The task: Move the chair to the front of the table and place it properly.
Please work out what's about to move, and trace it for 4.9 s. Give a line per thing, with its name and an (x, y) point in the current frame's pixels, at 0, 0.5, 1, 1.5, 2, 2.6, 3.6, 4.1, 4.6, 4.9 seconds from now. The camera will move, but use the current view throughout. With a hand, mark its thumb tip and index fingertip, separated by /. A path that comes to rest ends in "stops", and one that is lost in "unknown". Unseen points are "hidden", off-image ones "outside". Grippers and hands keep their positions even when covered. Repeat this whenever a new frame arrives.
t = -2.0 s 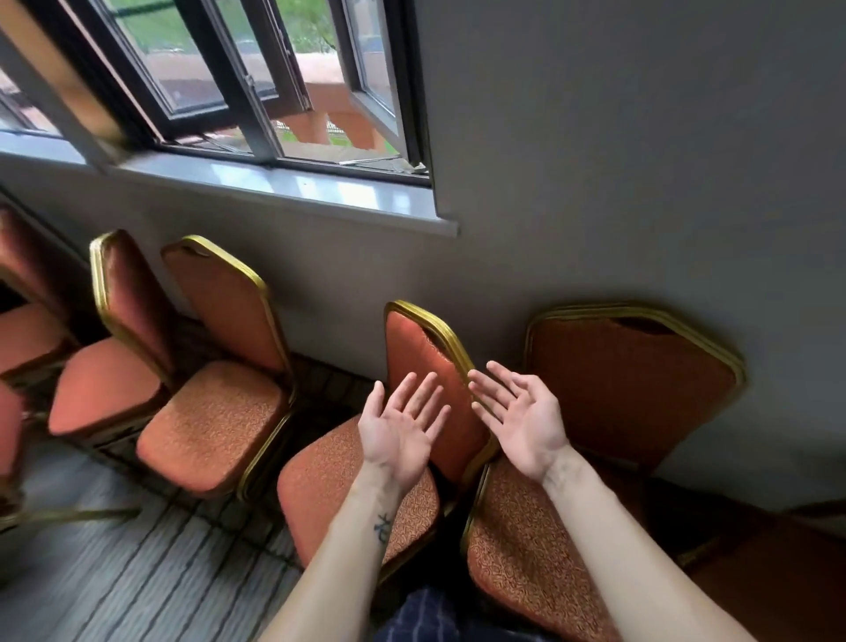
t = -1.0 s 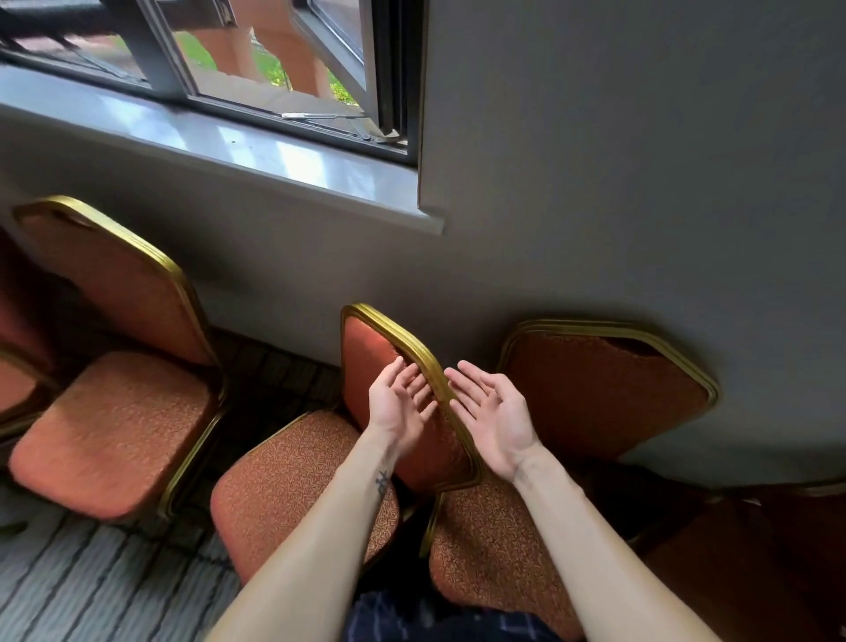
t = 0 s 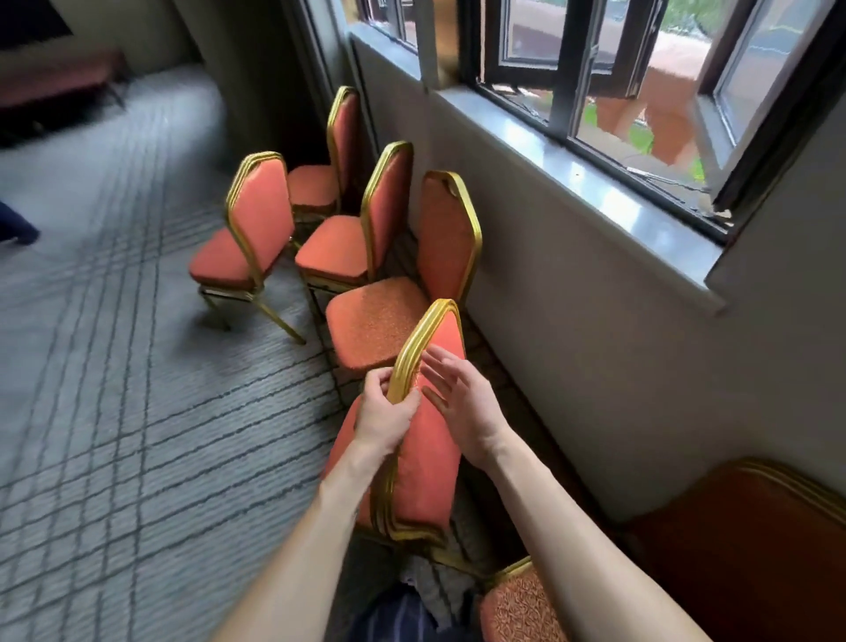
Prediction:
orange banquet chair with gold frame: (416, 457) (334, 453) (252, 475) (191, 503) (94, 532) (55, 519) outside outside outside outside
left hand: (423, 393)/(401, 377) (260, 398)/(254, 391) (131, 427)/(114, 424) (35, 474)/(14, 487) outside outside outside outside outside outside
right hand: (441, 363)/(422, 350) (267, 360)/(255, 341) (135, 422)/(117, 398) (44, 446)/(40, 443) outside outside outside outside outside outside

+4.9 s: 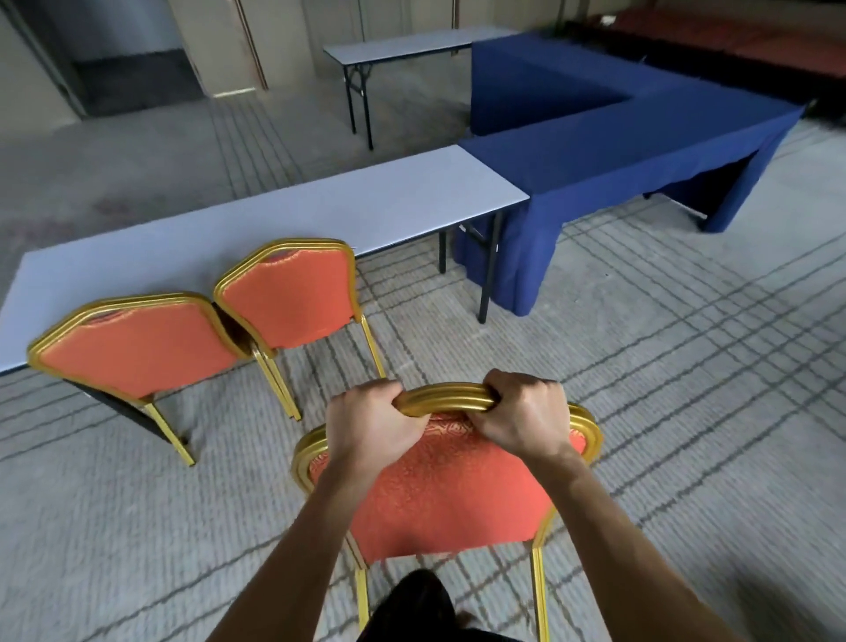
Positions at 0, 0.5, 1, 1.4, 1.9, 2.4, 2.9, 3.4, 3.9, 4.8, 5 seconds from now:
orange banquet chair with gold frame: (449, 500) (456, 327) (441, 224) (440, 185) (430, 179) (435, 204) (443, 230) (463, 253) (472, 244) (450, 253) (440, 247)
left hand: (417, 411)/(386, 418) (431, 293)/(411, 284) (426, 203)/(414, 198) (418, 166)/(408, 166) (411, 163)/(402, 167) (422, 188)/(410, 190) (464, 240)/(452, 239) (480, 278)/(465, 272) (469, 268)/(471, 274) (446, 258)/(449, 254) (434, 247)/(434, 247)
right hand: (477, 402)/(495, 404) (470, 279)/(485, 274) (459, 197)/(469, 194) (442, 157)/(451, 160) (431, 170)/(439, 158) (439, 189)/(441, 183) (467, 244)/(467, 240) (486, 277)/(482, 269) (505, 259)/(498, 267) (476, 252)/(475, 254) (465, 239)/(464, 242)

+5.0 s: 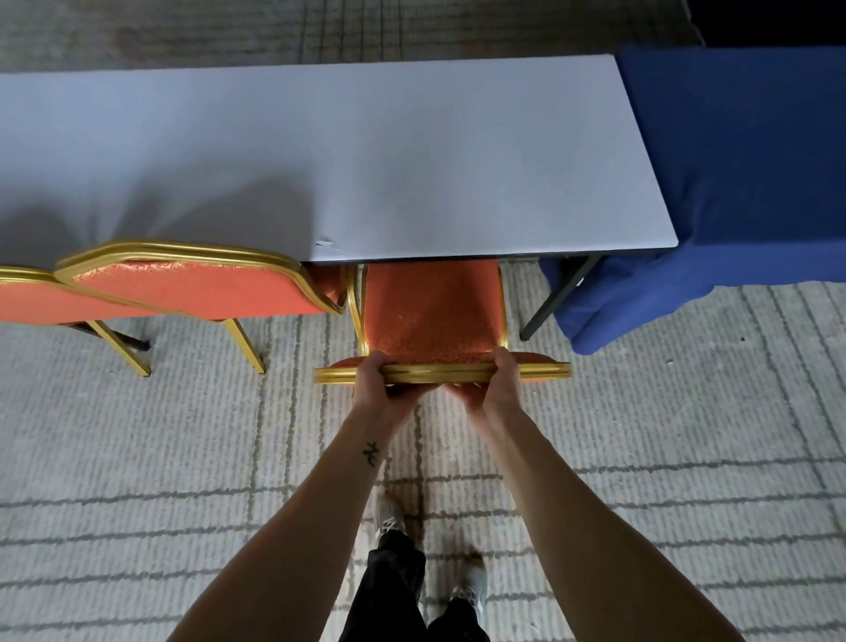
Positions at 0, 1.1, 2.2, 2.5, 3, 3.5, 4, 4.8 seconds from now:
orange banquet chair with gold frame: (436, 331) (441, 273) (428, 284) (428, 284) (428, 284) hidden hidden hidden
left hand: (401, 361)/(407, 355) (400, 242)/(409, 242) (334, 308)/(346, 311) (169, 448)/(211, 424) outside unknown
right hand: (477, 355)/(475, 355) (470, 237)/(466, 244) (418, 245)/(395, 272) (276, 336)/(252, 368) outside outside unknown

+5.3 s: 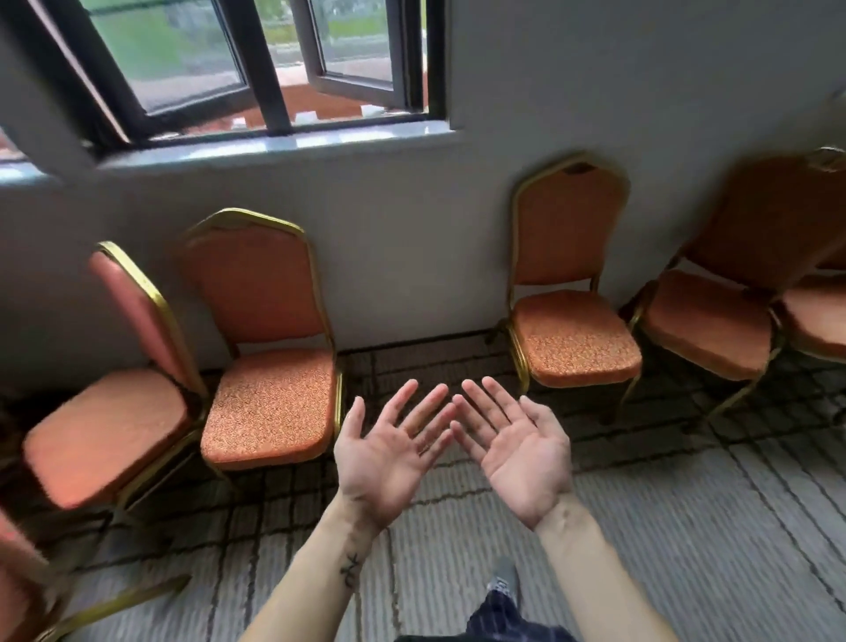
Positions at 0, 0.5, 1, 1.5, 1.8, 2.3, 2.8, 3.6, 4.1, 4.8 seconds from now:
orange banquet chair with gold frame: (268, 364) (268, 364) (268, 364) (268, 364) (268, 364) (268, 364) (268, 364) (273, 386) (259, 401) (263, 447)
left hand: (367, 396)/(415, 392) (309, 295)/(344, 290) (240, 211)/(270, 204) (228, 207)/(245, 205) (212, 209)/(226, 206) (211, 210)/(221, 214) (216, 210)/(221, 208) (196, 253)/(214, 242) (150, 261)/(168, 272) (105, 314)/(98, 326)
right hand: (517, 398)/(482, 384) (409, 267)/(387, 272) (331, 184)/(315, 191) (286, 171)/(274, 181) (255, 166)/(243, 176) (228, 167)/(223, 180) (208, 177)/(201, 192) (179, 206)/(169, 214) (186, 257)/(146, 265) (106, 305)/(72, 328)

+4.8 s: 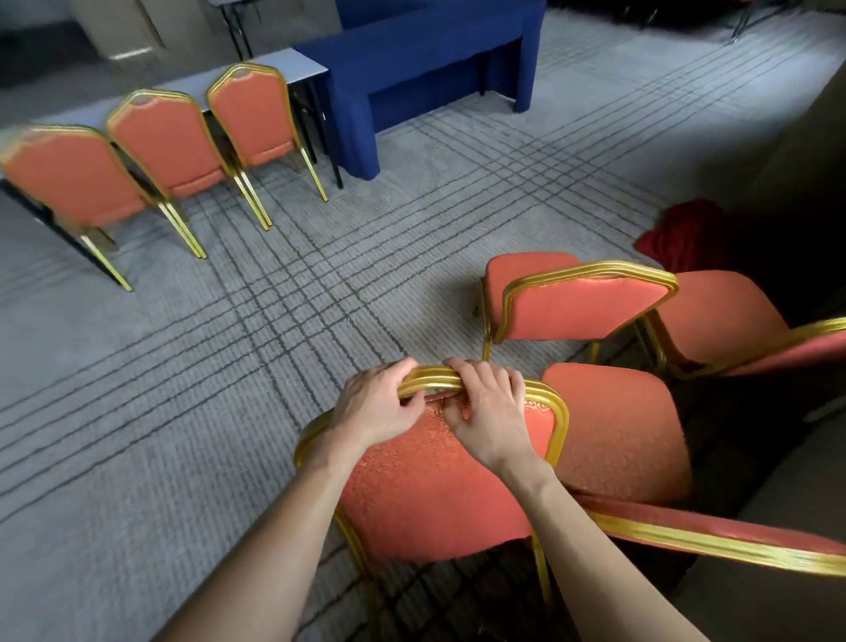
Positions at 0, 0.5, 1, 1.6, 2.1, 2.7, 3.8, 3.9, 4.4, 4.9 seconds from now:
orange banquet chair with gold frame: (430, 490) (435, 478) (437, 472) (433, 425) (394, 342) (380, 234) (388, 105) (392, 98) (409, 62) (399, 41)
left hand: (425, 390)/(417, 377) (399, 370)/(392, 362) (398, 363)/(384, 370) (387, 309)/(369, 320) (340, 246)/(326, 256) (351, 144)/(336, 146) (372, 45)/(359, 33) (377, 39)/(365, 28) (395, 2)/(385, 0) outside
right hand: (451, 403)/(451, 366) (443, 384)/(444, 350) (433, 364)/(445, 351) (425, 299)/(441, 305) (364, 234)/(387, 235) (376, 137)/(389, 140) (393, 33)/(402, 35) (397, 28)/(406, 29) (413, 3)/outside outside

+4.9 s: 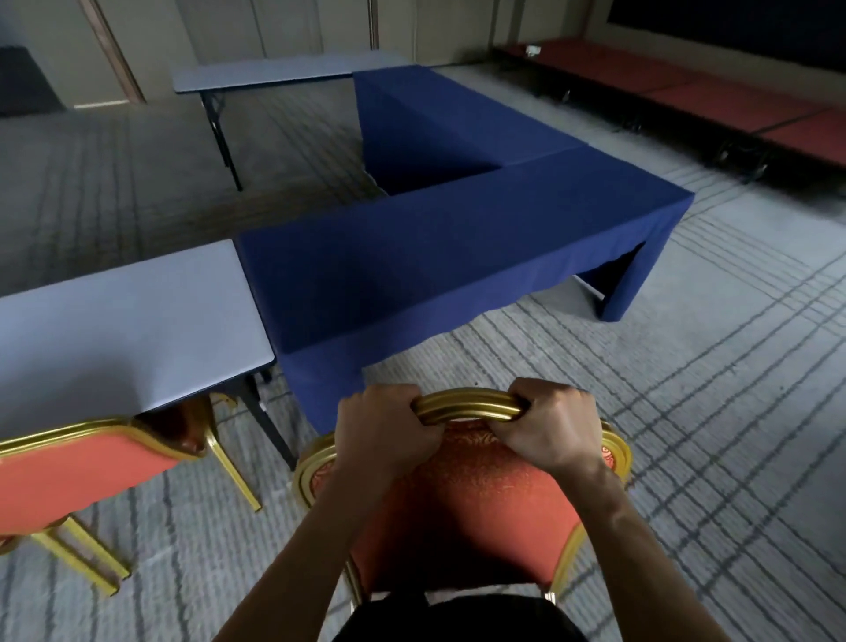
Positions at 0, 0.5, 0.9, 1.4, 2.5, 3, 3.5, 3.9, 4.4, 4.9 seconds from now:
orange banquet chair with gold frame: (460, 514) (447, 338) (444, 267) (437, 259) (461, 312) (483, 366) (488, 374) (488, 374) (474, 363) (447, 342)
left hand: (437, 413)/(410, 420) (424, 281)/(404, 291) (418, 230)/(406, 237) (411, 243)/(398, 244) (448, 303)/(437, 302) (511, 407)/(499, 389) (487, 411)/(486, 408) (473, 421)/(485, 434) (484, 376)/(474, 397) (446, 372)/(441, 373)
right hand: (496, 412)/(522, 416) (465, 282)/(489, 281) (446, 234)/(463, 228) (434, 236)/(447, 230) (465, 293)/(467, 290) (525, 398)/(511, 388) (553, 390)/(546, 385) (533, 394)/(521, 414) (517, 383)/(506, 381) (491, 352)/(482, 354)

